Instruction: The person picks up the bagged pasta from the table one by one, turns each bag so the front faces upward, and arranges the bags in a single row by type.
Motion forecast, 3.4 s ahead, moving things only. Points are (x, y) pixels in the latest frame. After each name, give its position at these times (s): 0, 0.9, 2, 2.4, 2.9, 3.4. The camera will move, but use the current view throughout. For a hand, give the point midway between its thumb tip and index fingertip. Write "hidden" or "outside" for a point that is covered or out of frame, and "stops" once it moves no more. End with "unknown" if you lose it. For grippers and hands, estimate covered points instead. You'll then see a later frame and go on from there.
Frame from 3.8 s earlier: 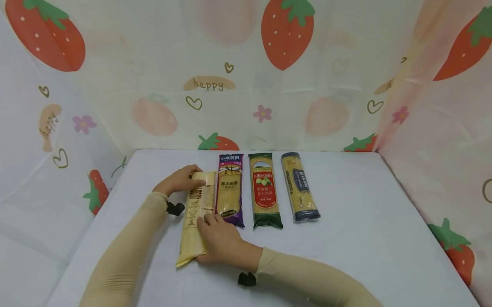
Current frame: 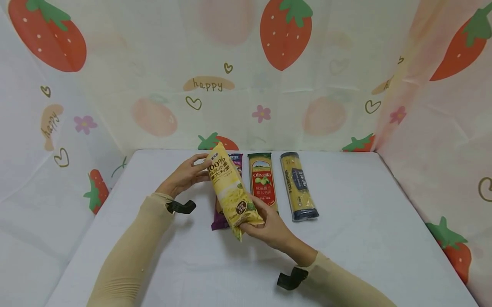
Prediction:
yellow pasta bag: (231, 188) (225, 190) (202, 191) (199, 189) (197, 190) (195, 190)
left hand: (210, 158) (202, 157) (199, 157) (198, 157) stops
right hand: (238, 205) (237, 205) (210, 207) (206, 202) (201, 202) (199, 201)

